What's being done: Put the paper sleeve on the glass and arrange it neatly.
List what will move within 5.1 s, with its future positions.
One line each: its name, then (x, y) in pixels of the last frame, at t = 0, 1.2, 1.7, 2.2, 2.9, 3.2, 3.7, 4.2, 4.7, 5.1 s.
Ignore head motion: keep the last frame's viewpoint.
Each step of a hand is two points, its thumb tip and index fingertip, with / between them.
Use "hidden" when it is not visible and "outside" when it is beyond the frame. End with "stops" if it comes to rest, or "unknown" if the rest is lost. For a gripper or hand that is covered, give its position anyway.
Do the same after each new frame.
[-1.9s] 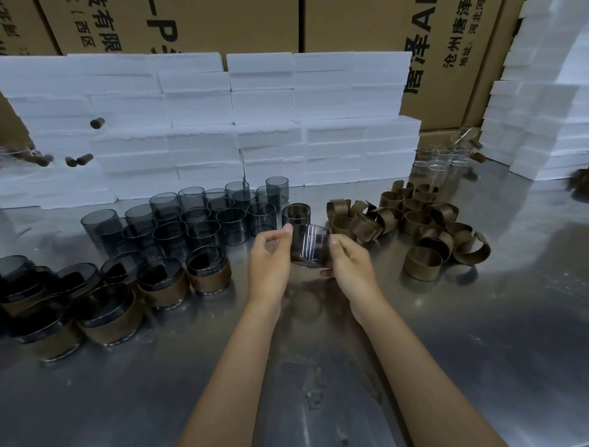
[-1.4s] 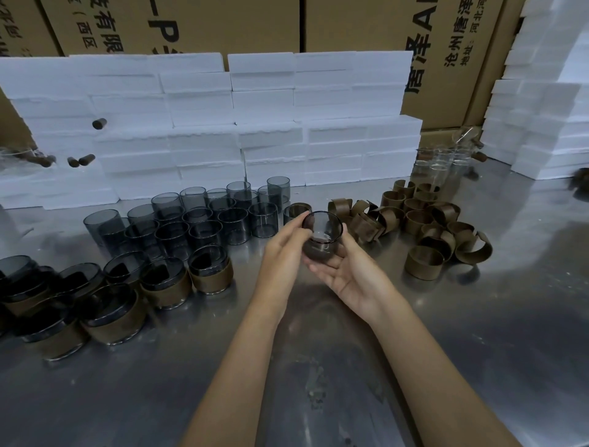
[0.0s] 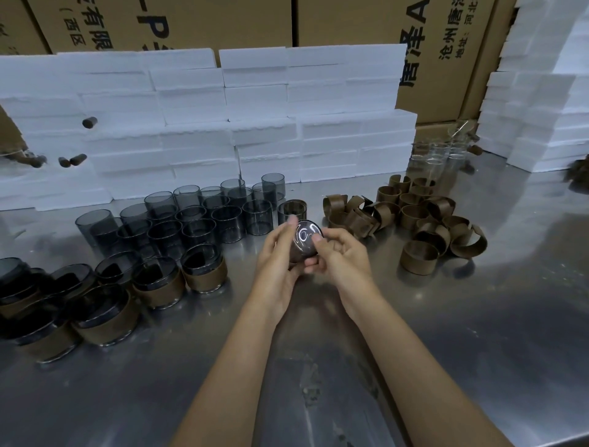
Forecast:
smoked glass cup: (306, 240) (276, 234) (300, 239) (297, 236) (303, 240) (302, 239) (311, 254) (308, 265) (308, 265) (329, 232)
brown paper sleeve: (292, 211) (291, 174) (306, 227) (297, 243) (303, 250) (300, 251) (311, 262) (308, 258) (308, 257) (334, 233)
left hand: (295, 223)/(297, 226) (263, 218)/(274, 219) (308, 227)/(298, 219) (300, 221)/(301, 223) (303, 225)/(310, 224) (301, 224)/(306, 227) (296, 224)/(309, 230) (296, 225)/(296, 241) (296, 216)/(295, 242) (331, 222)/(318, 225)
right hand: (315, 237)/(314, 234) (308, 172)/(298, 176) (309, 232)/(311, 245) (293, 201)/(286, 227) (317, 199)/(284, 225) (323, 205)/(300, 226) (315, 222)/(315, 236) (300, 223)/(309, 235) (300, 221)/(311, 236) (358, 199)/(332, 204)

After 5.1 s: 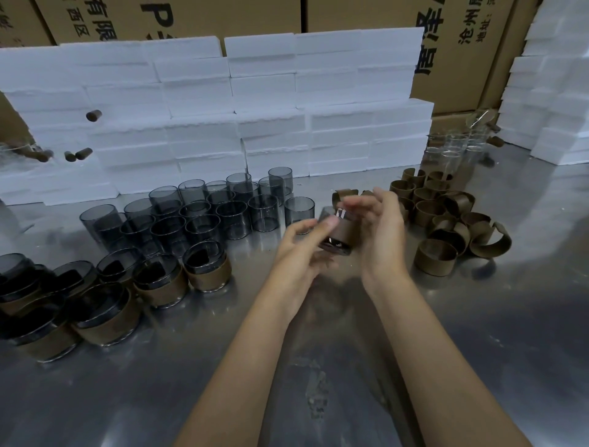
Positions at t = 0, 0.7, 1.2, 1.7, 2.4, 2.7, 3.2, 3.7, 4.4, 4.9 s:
smoked glass cup: (339, 230) (296, 216) (293, 248) (256, 255) (204, 266) stops
brown paper sleeve: (343, 231) (296, 217) (300, 255) (261, 264) (205, 275) stops
smoked glass cup: (299, 211) (299, 211) (299, 211) (299, 211) (299, 211) (300, 217) (303, 234) (305, 228) stops
smoked glass with brown sleeve: (207, 266) (207, 266) (207, 266) (196, 266) (166, 252) stops
left hand: (341, 220)/(326, 222) (269, 210)/(302, 215) (305, 225)/(281, 213) (260, 233)/(259, 224) (279, 249)/(288, 238) (273, 241)/(281, 232) (300, 215)/(296, 227) (290, 213)/(308, 220) (292, 217)/(297, 217) (304, 202)/(317, 213)
right hand: (370, 195)/(342, 200) (290, 232)/(303, 210) (282, 271)/(296, 242) (310, 247)/(308, 238) (293, 230)/(314, 192) (286, 220)/(309, 216) (324, 214)/(308, 221) (304, 209)/(294, 217) (336, 216)/(314, 221) (304, 210)/(301, 218)

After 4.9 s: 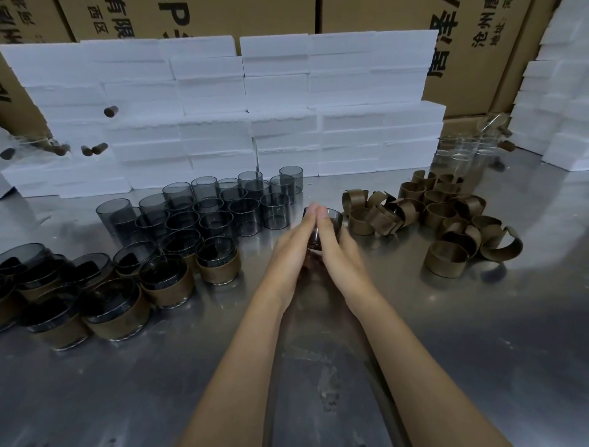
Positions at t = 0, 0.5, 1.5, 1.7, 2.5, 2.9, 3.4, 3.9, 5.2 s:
smoked glass cup: (323, 229) (316, 233) (317, 235) (320, 226) (314, 237) (312, 226) (323, 227) (321, 234) (312, 234)
brown paper sleeve: (406, 212) (406, 212) (406, 212) (406, 212) (406, 212) (406, 212) (406, 212) (404, 211) (323, 214)
left hand: (319, 201)/(329, 213) (301, 211)/(303, 220) (307, 205)/(314, 224) (302, 211)/(320, 212) (308, 209)/(303, 222) (293, 232)/(305, 230) (310, 207)/(323, 223) (318, 215)/(320, 224) (311, 213)/(312, 214)
right hand: (318, 209)/(313, 217) (337, 217)/(318, 225) (341, 210)/(317, 215) (338, 204)/(314, 218) (331, 214)/(304, 222) (331, 215)/(317, 219) (312, 217)/(330, 216) (396, 204)/(391, 204) (316, 213)/(304, 211)

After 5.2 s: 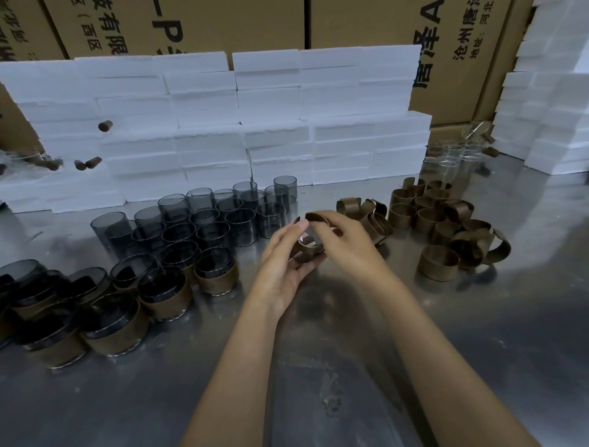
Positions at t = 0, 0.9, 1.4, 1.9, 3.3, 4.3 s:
smoked glass cup: (308, 242) (315, 240) (307, 251) (322, 271) (299, 225) hidden
brown paper sleeve: (318, 222) (317, 246) (307, 265) (322, 265) (298, 223) hidden
left hand: (307, 222)/(308, 222) (315, 233)/(312, 227) (293, 230)/(304, 234) (311, 229)/(312, 250) (272, 223)/(296, 226) (282, 243)/(271, 240)
right hand: (312, 221)/(300, 220) (331, 215)/(317, 236) (326, 228)/(317, 236) (317, 227)/(325, 245) (310, 224)/(296, 225) (300, 264)/(300, 249)

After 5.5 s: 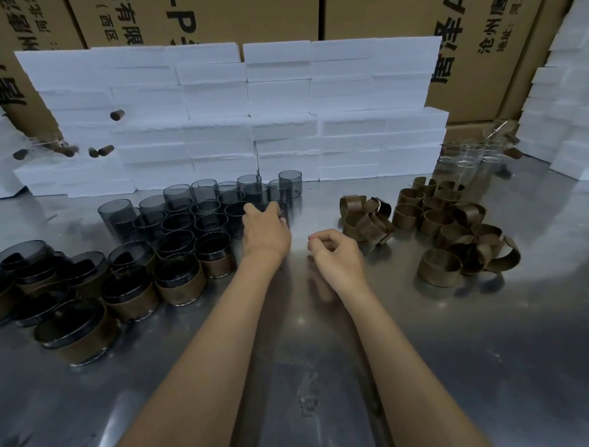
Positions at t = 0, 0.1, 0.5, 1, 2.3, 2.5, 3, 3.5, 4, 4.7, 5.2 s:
smoked glass cup: (276, 215) (285, 225) (309, 229) (314, 235) (306, 232) (306, 231) (313, 227) (296, 237) (301, 236) (304, 242) (304, 241)
left hand: (280, 217)/(276, 214) (285, 222)/(283, 221) (299, 221)/(292, 224) (303, 224)/(299, 226) (290, 211)/(300, 221) (288, 207)/(293, 220) (300, 224)/(306, 202) (313, 223)/(291, 219) (288, 237)/(306, 238) (302, 227)/(302, 230) (300, 226)/(301, 228)
right hand: (314, 240)/(308, 241) (321, 231)/(315, 232) (303, 218)/(303, 226) (335, 213)/(312, 232) (321, 211)/(312, 223) (320, 203)/(282, 238) (335, 211)/(316, 213) (312, 218)/(292, 226) (313, 209)/(304, 222) (365, 216)/(354, 221) (372, 208)/(375, 225)

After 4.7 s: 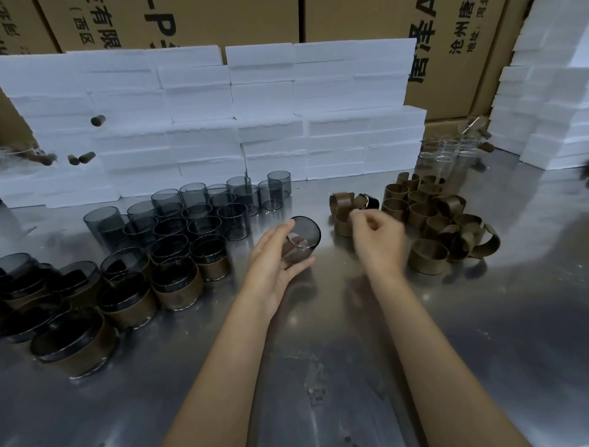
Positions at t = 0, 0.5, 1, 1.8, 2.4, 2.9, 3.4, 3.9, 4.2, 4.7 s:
smoked glass cup: (300, 240) (300, 239) (297, 239) (296, 240) (294, 240) (295, 241) (296, 256) (308, 274) (308, 276) (341, 242)
brown paper sleeve: (366, 203) (365, 204) (363, 184) (298, 237) (291, 250) (292, 251) (296, 267) (308, 266) (308, 267) (345, 244)
left hand: (296, 225)/(296, 228) (295, 224)/(295, 227) (293, 226)/(294, 227) (303, 221)/(297, 223) (295, 221)/(301, 223) (294, 223)/(302, 225) (278, 223)/(289, 234) (293, 225)/(288, 249) (290, 226)/(283, 255) (344, 232)/(330, 234)
right hand: (356, 211)/(346, 217) (362, 204)/(365, 220) (371, 182)/(368, 187) (314, 228)/(310, 232) (301, 206)/(285, 229) (306, 206)/(287, 229) (312, 217)/(307, 238) (302, 221)/(318, 243) (299, 222)/(315, 242) (368, 205)/(351, 216)

